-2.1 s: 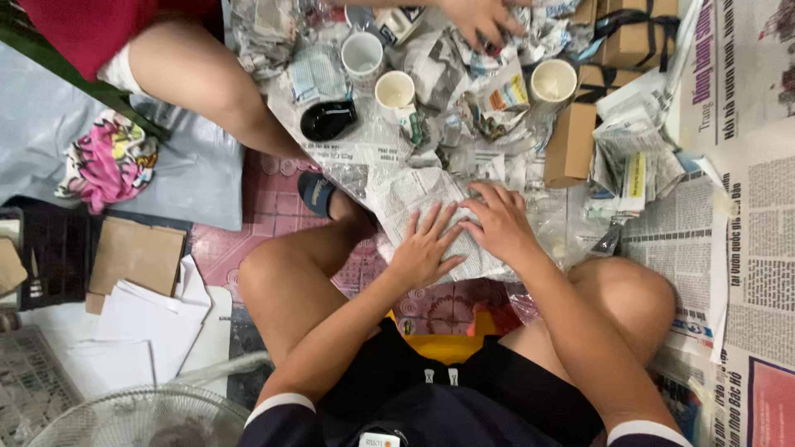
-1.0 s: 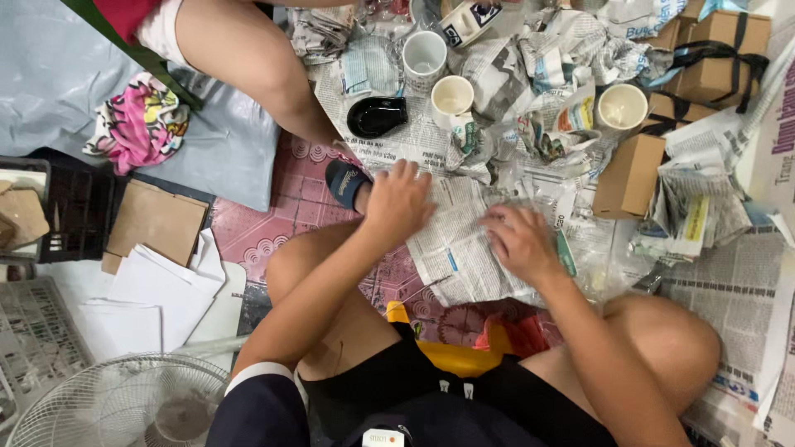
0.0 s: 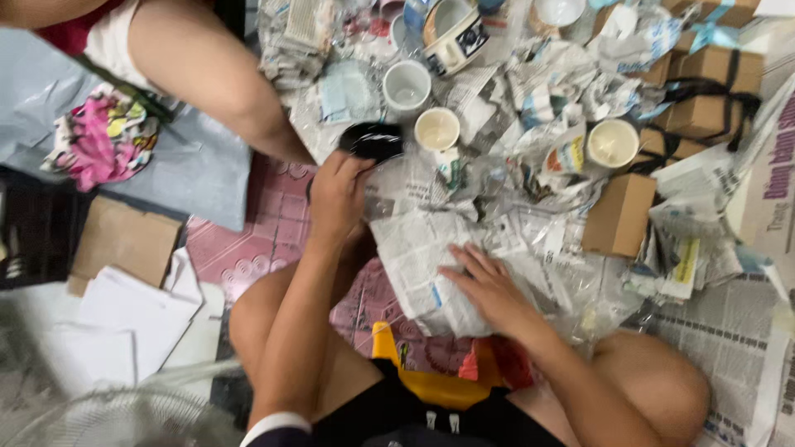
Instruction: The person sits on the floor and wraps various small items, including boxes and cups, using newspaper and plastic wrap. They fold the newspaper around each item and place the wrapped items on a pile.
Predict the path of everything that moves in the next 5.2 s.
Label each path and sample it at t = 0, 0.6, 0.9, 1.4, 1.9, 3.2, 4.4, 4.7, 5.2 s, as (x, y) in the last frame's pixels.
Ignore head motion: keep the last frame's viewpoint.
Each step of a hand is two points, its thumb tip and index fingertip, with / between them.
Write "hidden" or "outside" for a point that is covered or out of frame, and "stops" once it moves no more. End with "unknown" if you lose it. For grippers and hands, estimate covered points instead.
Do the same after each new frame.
black glossy ceramic dish: (371, 140) (469, 272) (463, 276) (476, 284) (478, 289) hidden hidden hidden hidden
newspaper sheet with green and yellow pictures: (437, 271) (458, 292) (458, 292) (476, 302) (472, 316) (449, 298) (469, 300) (472, 287) (471, 284)
left hand: (367, 173)/(368, 165) (443, 279)/(449, 276) (437, 276)/(443, 272) (446, 282)/(449, 282) (448, 285)/(454, 284) (447, 247)/(444, 250) (453, 323)/(454, 293) (448, 295)/(454, 285) (466, 283)/(461, 270)
right hand: (472, 294)/(442, 270) (512, 259)/(527, 232) (511, 287)/(536, 250) (520, 298)/(535, 282) (507, 277)/(511, 275) (487, 346)/(458, 274) (477, 297)/(472, 281) (473, 299)/(469, 285) (489, 265)/(501, 263)

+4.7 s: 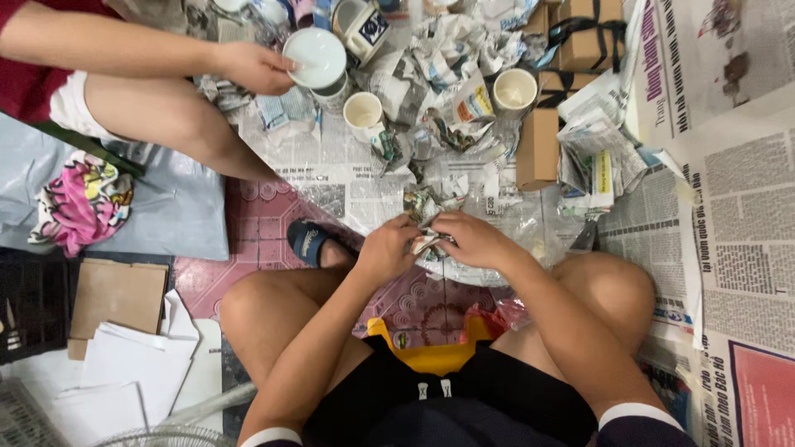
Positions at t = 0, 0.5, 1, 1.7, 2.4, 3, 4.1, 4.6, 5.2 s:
left hand: (415, 248)/(418, 238) (429, 235)/(422, 224) (428, 235)/(398, 183) (426, 223)/(420, 209) (422, 222)/(423, 211) (414, 264)/(424, 244) (413, 253)/(421, 237) (414, 242)/(418, 227) (410, 236)/(417, 213)
right hand: (438, 246)/(432, 235) (447, 216)/(460, 215) (433, 222)/(444, 213) (434, 211)/(433, 206) (425, 231)/(423, 194) (428, 228)/(424, 194) (425, 259)/(424, 230) (432, 254)/(427, 233) (437, 242)/(434, 217)

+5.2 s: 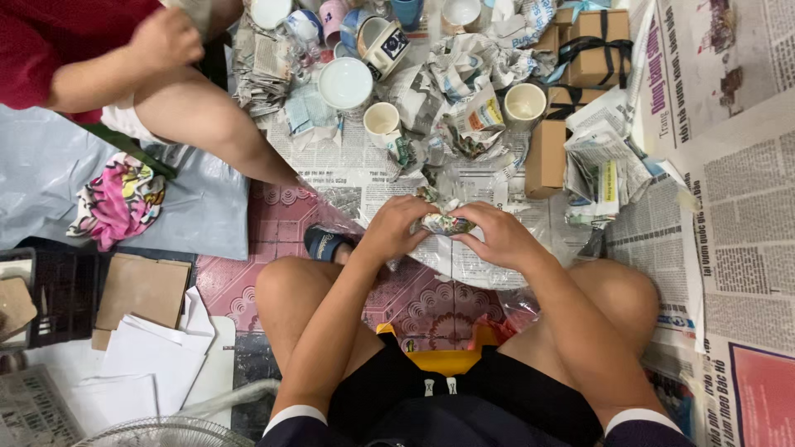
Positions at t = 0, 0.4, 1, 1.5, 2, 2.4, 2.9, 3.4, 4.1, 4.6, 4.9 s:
newspaper sheet with green and yellow pictures: (445, 222) (468, 208) (494, 49) (471, 59) stops
newspaper sheet with blue print: (604, 155) (604, 155) (604, 155) (604, 155) (620, 128) (605, 144) (615, 107) (499, 201) (470, 219) (473, 227) (457, 216)
left hand: (428, 234)/(435, 211) (452, 219)/(455, 187) (504, 197)/(489, 156) (511, 202)/(510, 155) (536, 221)/(553, 184) (537, 231)/(559, 203) (535, 238)/(555, 206) (459, 186)/(451, 145) (472, 248)/(457, 186) (453, 213)/(462, 209) (418, 188)/(419, 185)
right hand: (454, 239)/(452, 215) (475, 231)/(474, 201) (491, 72)/(498, 36) (483, 92)/(485, 57) (669, 114)/(674, 96) (628, 150)/(640, 129) (657, 109)/(666, 107) (546, 180)/(545, 166) (486, 213)/(480, 204) (487, 213)/(492, 219) (491, 202)/(499, 178)

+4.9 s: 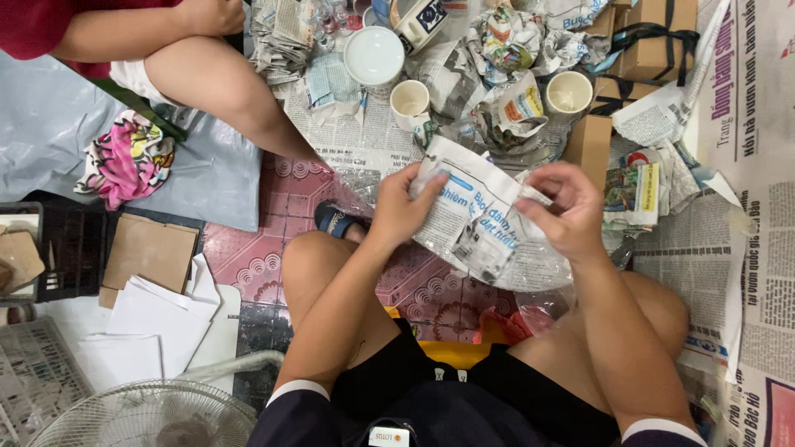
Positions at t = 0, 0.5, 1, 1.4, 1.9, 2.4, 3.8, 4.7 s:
newspaper sheet with blue print: (478, 211) (514, 178) (495, 223) (498, 221) (507, 198) (489, 209) (446, 224) (451, 232)
left hand: (442, 180)/(443, 176) (432, 208)/(429, 209) (412, 240)/(418, 235) (496, 266)/(497, 212) (488, 278)/(519, 232) (425, 242)/(430, 246) (368, 88)/(383, 125) (355, 87)/(368, 109)
right hand: (521, 203)/(533, 177) (584, 158)/(623, 127) (557, 196)/(556, 170) (543, 189)/(542, 173) (577, 189)/(573, 179) (562, 204)/(563, 186) (500, 203)/(511, 201) (509, 202)/(520, 196)

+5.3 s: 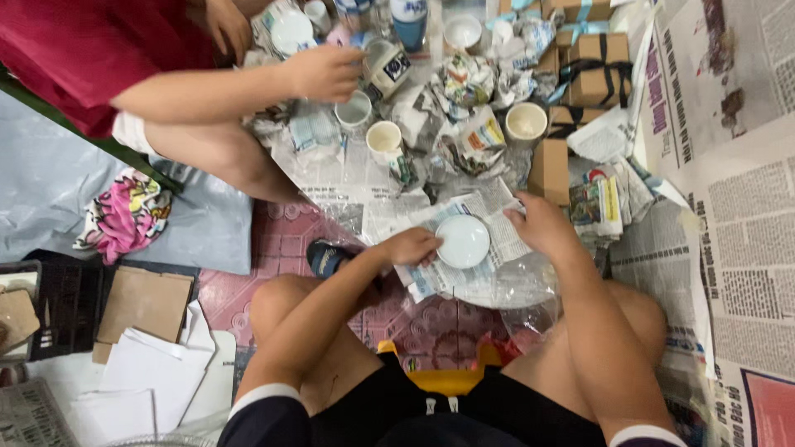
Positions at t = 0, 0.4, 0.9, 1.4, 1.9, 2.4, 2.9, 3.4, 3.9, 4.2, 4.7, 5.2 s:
newspaper sheet with blue print: (462, 255) (462, 250) (458, 251) (438, 248) (449, 246) (435, 246) (437, 243) (454, 244) (462, 242) (463, 239) (465, 238) (460, 230)
small pale blue-white saucer: (462, 241) (460, 240) (456, 240) (443, 249) hidden hidden hidden hidden hidden hidden hidden hidden
left hand: (441, 239)/(431, 258) (440, 238)/(428, 257) (435, 237)/(422, 256) (432, 220)/(415, 246) (441, 249)/(437, 239) (426, 234)/(390, 221) (410, 231)/(399, 229) (454, 247)/(450, 238) (421, 256)/(448, 238) (430, 261)/(456, 231) (439, 257)/(455, 236) (443, 247)/(451, 232)
right hand: (505, 211)/(511, 195) (492, 215)/(502, 207) (480, 221)/(488, 209) (452, 247)/(446, 243) (461, 273)/(457, 245) (458, 263)/(452, 243) (456, 264)/(451, 243) (458, 264)/(460, 248) (483, 269)/(470, 224) (509, 258)/(467, 232) (493, 273)/(469, 240) (480, 257)/(475, 237)

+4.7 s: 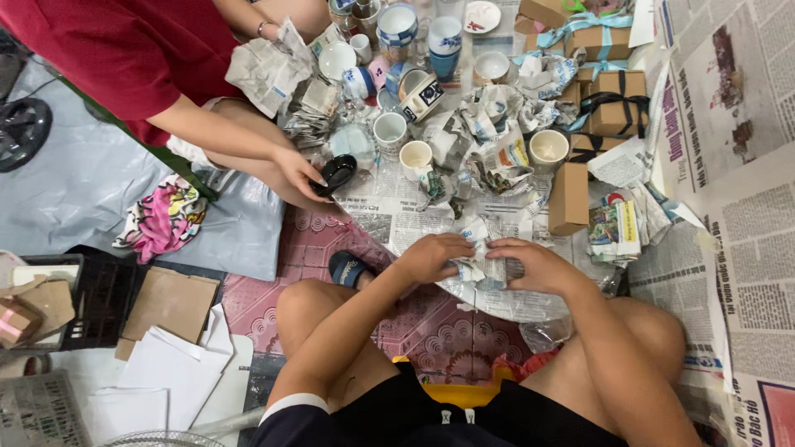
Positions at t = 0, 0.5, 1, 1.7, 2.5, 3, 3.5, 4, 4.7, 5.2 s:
newspaper sheet with blue print: (481, 256) (476, 248) (477, 246) (477, 245) (474, 254) (472, 257) (473, 258) (473, 250) (535, 166) (488, 117)
left hand: (454, 272)/(471, 253) (459, 263)/(467, 249) (476, 263)/(455, 264) (469, 265)/(470, 223) (452, 264)/(470, 241) (466, 264)/(473, 243) (464, 264)/(473, 245) (469, 243)/(476, 229) (505, 261)/(529, 223) (501, 239)/(516, 196)
right hand: (507, 291)/(485, 258) (495, 274)/(490, 256) (491, 251)/(493, 245) (483, 266)/(499, 217) (480, 259)/(470, 227) (472, 275)/(479, 234) (476, 287)/(478, 242) (490, 263)/(478, 254) (541, 192)/(541, 187) (471, 119)/(472, 132)

